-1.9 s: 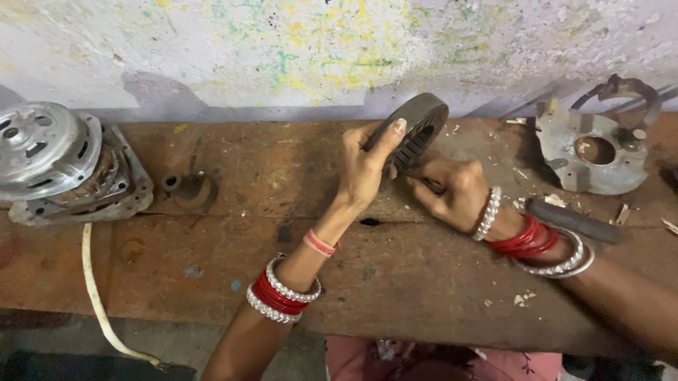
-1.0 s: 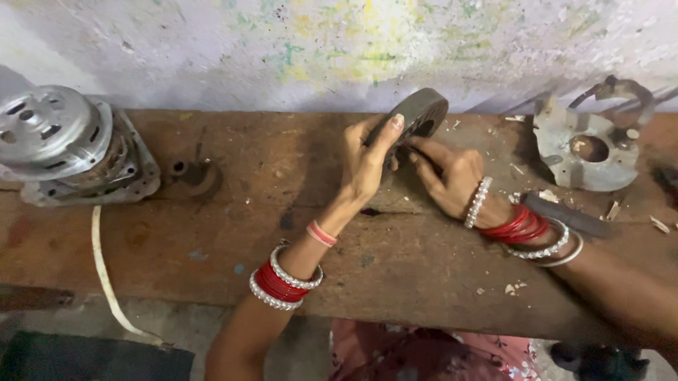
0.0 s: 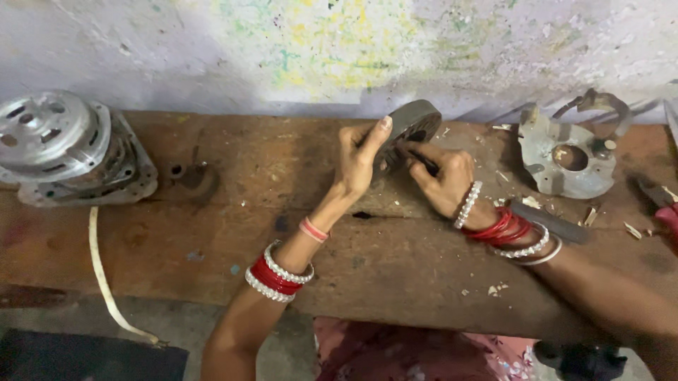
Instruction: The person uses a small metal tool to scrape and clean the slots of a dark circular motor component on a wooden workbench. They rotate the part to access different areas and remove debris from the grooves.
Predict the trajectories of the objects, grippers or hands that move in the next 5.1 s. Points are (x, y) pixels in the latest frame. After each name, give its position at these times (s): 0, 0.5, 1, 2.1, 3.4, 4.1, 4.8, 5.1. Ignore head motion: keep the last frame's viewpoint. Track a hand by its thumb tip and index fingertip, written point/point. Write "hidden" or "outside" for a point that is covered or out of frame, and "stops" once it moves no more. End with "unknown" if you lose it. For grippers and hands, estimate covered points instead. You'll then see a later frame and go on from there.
dark slotted stator ring: (404, 135) (407, 132) (403, 134) (406, 133) (406, 130) (411, 121) (405, 132) (405, 137)
small flat brown scraping tool: (420, 159) (424, 160) (405, 163) (400, 161) (405, 153) (413, 149) (398, 159) (400, 160)
left hand: (385, 120)/(389, 147) (398, 132)/(390, 145) (399, 126)/(389, 150) (400, 123)/(394, 148) (400, 123)/(393, 147) (404, 129)/(399, 137) (402, 130)/(396, 145) (402, 129)/(399, 138)
right hand: (413, 163)/(407, 140) (418, 163)/(413, 145) (422, 180)/(405, 164) (416, 177)/(400, 160) (426, 180)/(406, 147) (417, 162)/(408, 141) (418, 181)/(398, 157) (417, 184)/(397, 155)

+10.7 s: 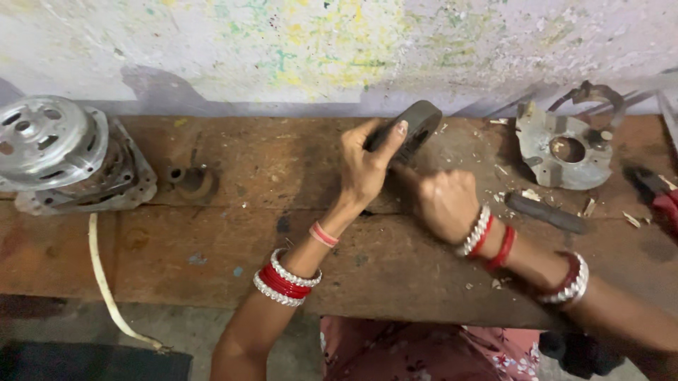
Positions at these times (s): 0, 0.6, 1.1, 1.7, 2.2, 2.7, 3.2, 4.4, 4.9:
small flat brown scraping tool: (396, 166) (400, 157) (397, 164) (411, 152) (403, 163) (403, 155) (394, 174) (398, 167) (401, 160)
left hand: (401, 128)/(403, 137) (398, 129)/(400, 139) (396, 128)/(397, 141) (400, 129)/(401, 135) (404, 132)/(398, 139) (402, 135)/(395, 145) (404, 133)/(396, 142) (404, 135)/(393, 150) (405, 135)/(394, 149)
right hand: (425, 188)/(398, 158) (422, 183)/(402, 151) (422, 191)/(398, 158) (437, 178)/(414, 148) (424, 189)/(399, 157) (421, 191)/(398, 157) (415, 197)/(394, 168) (421, 194)/(396, 161) (424, 191)/(401, 158)

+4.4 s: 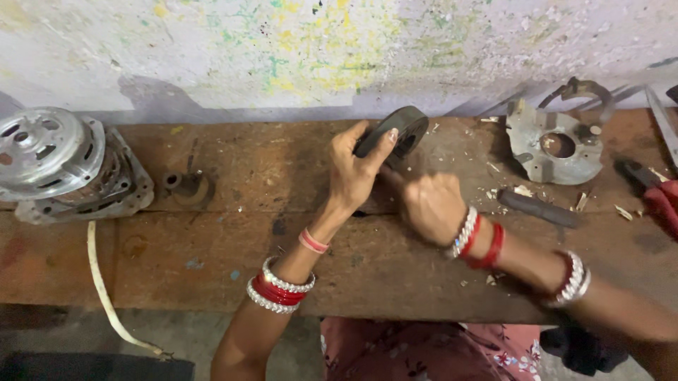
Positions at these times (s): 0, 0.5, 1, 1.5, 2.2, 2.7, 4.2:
dark slotted stator ring: (394, 139) (394, 138) (394, 139) (366, 146) (357, 145) (377, 161) (364, 154)
small flat brown scraping tool: (390, 166) (393, 160) (386, 172) (459, 114) (433, 126) (450, 118) (419, 134)
left hand: (391, 134)/(383, 149) (392, 133)/(384, 148) (392, 133)/(382, 146) (338, 108)/(346, 108) (337, 120)/(324, 149) (377, 162)/(378, 135) (367, 134)/(369, 110)
right hand: (413, 192)/(387, 160) (416, 189)/(392, 157) (410, 194)/(387, 163) (464, 126)/(460, 105) (439, 138)/(432, 120) (452, 128)/(448, 109) (427, 153)/(421, 134)

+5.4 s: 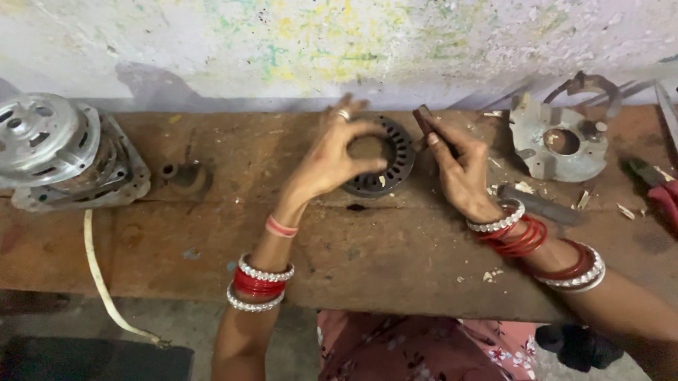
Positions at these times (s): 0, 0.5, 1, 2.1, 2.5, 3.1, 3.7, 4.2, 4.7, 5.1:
small flat brown scraping tool: (427, 123) (429, 123) (425, 125) (422, 127) (418, 128) (420, 135) (401, 175) (402, 162) (396, 162) (414, 162)
small yellowish debris scrap: (382, 181) hidden hidden (387, 182) (342, 167) (280, 146) stops
left hand: (385, 168)/(379, 137) (383, 188)/(384, 178) (371, 138)/(367, 126) (394, 182)/(389, 173) (306, 134)/(306, 113) (361, 135)/(360, 109) (358, 134)/(361, 110) (361, 137)/(363, 111) (362, 136)/(360, 107) (383, 183)/(377, 114)
right hand: (431, 135)/(426, 116) (434, 135)/(428, 116) (432, 138)/(426, 117) (427, 141)/(420, 120) (428, 141)/(419, 122) (429, 146)/(411, 140) (422, 169)/(397, 161) (411, 172)/(400, 167) (419, 167)/(404, 145) (419, 164)/(419, 151)

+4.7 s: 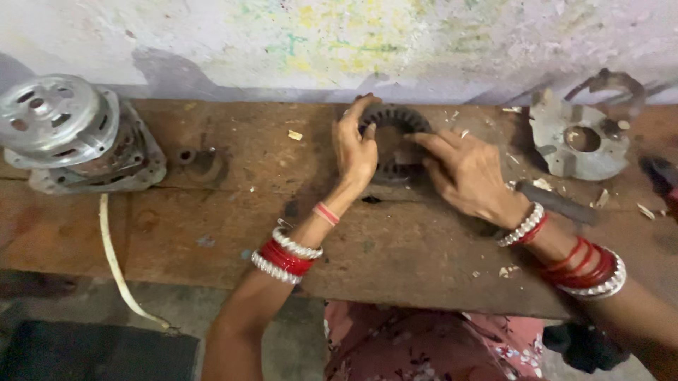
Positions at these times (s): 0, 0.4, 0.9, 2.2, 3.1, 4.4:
small flat brown scraping tool: (409, 155) (427, 156) (407, 166) (405, 159) (381, 155) (377, 155)
left hand: (374, 129)/(372, 99) (395, 176)/(389, 107) (397, 188)/(394, 98) (394, 189)/(395, 101) (381, 184)/(391, 96) (327, 98)/(368, 88)
right hand: (432, 160)/(418, 138) (432, 158)/(433, 145) (400, 170)/(418, 158) (395, 160)/(413, 149) (377, 163)/(394, 148) (368, 162)/(388, 149)

